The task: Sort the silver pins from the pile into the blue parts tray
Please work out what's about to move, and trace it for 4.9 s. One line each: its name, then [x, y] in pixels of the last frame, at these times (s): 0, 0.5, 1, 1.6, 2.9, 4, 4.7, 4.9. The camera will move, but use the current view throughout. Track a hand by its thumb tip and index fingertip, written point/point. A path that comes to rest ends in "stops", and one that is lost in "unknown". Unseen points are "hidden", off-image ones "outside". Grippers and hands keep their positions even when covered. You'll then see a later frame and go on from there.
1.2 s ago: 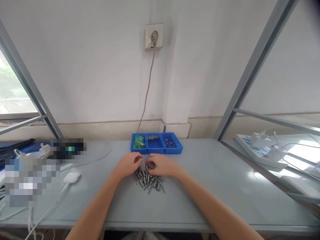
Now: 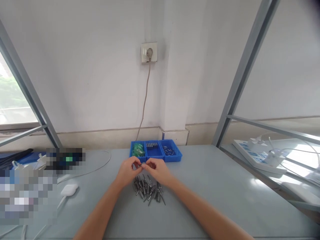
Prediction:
thick silver pin: [142, 165] [147, 158] [155, 146] [155, 147] hidden hidden hidden hidden
left hand: [143, 165]/[140, 166] [144, 166]/[142, 160] [142, 166]/[143, 165] [142, 166]/[143, 166] [142, 168]/[144, 167] stops
right hand: [144, 164]/[146, 169] [149, 156]/[149, 157] [157, 148]/[157, 148] [156, 149]/[157, 147] [157, 146]/[157, 146] [151, 173]/[147, 173] [153, 177]/[149, 176] [153, 175]/[148, 174]

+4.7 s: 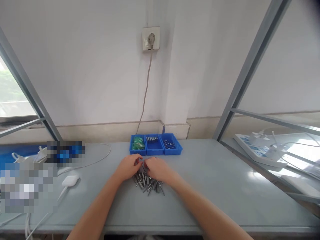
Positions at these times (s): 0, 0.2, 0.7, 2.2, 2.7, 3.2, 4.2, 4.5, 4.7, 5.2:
thin silver pin: hidden hidden hidden hidden [148, 158] [161, 143] hidden hidden hidden hidden
thick silver pin: hidden hidden hidden hidden hidden hidden hidden [151, 179] [151, 179] [153, 162]
right hand: [152, 170]/[148, 169] [152, 168]/[147, 167] [161, 148]/[161, 146] [149, 165]/[148, 165] [150, 156]/[143, 154] [163, 141]/[161, 141] [155, 164]/[157, 164] [153, 182]/[152, 178] [153, 183]/[151, 179] [153, 162]/[148, 158]

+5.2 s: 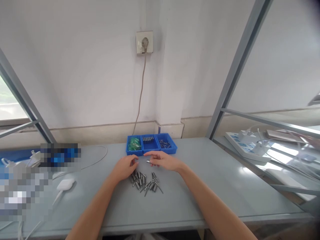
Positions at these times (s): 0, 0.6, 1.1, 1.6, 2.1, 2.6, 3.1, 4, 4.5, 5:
thick silver pin: [149, 162] [151, 154] [150, 153] [151, 140] [150, 139] hidden hidden hidden hidden hidden
right hand: [149, 162]/[144, 159] [152, 154]/[151, 152] [151, 154]/[150, 153] [155, 141]/[151, 139] [154, 141]/[151, 141] [153, 141]/[152, 141] [154, 140]/[152, 141] [152, 167]/[151, 169] [155, 176]/[156, 174] [152, 171]/[152, 171]

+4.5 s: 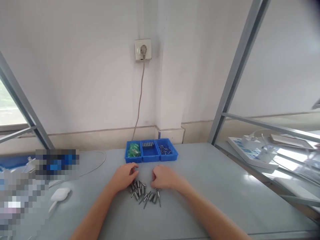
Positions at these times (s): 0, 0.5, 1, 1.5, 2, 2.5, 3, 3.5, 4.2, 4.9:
thin silver pin: hidden [156, 186] [146, 171] [164, 147] hidden hidden hidden hidden hidden hidden
thin silver pin: hidden hidden hidden hidden hidden hidden hidden [148, 162] [163, 155] hidden
right hand: [155, 185]/[156, 183] [151, 180]/[152, 180] [146, 169]/[143, 165] [168, 144]/[168, 151] [171, 142]/[171, 148] [144, 178]/[144, 181] [147, 172]/[144, 173] [148, 159]/[145, 159] [162, 147]/[170, 154] [137, 184]/[137, 181]

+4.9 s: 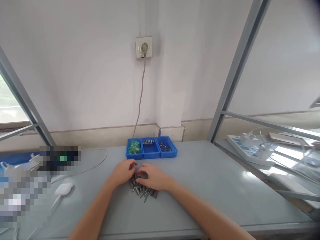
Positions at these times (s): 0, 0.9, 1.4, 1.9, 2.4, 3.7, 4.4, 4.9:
thick silver pin: hidden [141, 167] [143, 168] [143, 168] [143, 168] [154, 143] [153, 142] hidden
left hand: [133, 168]/[137, 167] [131, 167]/[133, 169] [99, 152]/[97, 156] [95, 152]/[92, 155] [116, 144]/[115, 150] [138, 165]/[134, 172] stops
right hand: [138, 180]/[138, 177] [142, 170]/[138, 165] [142, 170]/[138, 168] [143, 170]/[139, 169] [143, 172]/[139, 169] [155, 145]/[154, 144] stops

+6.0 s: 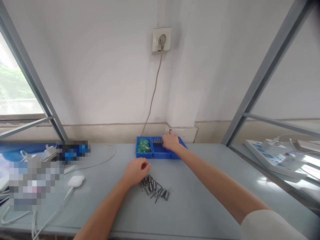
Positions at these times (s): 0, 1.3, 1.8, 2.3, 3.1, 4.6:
left hand: [148, 164]/[144, 170] [148, 165]/[145, 171] [138, 173]/[143, 173] [138, 174]/[143, 172] [141, 166]/[145, 165] [142, 165]/[145, 165]
right hand: [166, 143]/[164, 142] [160, 140]/[162, 139] [158, 181]/[157, 180] [158, 180]/[158, 180] [161, 171]/[155, 170] [182, 141]/[187, 149]

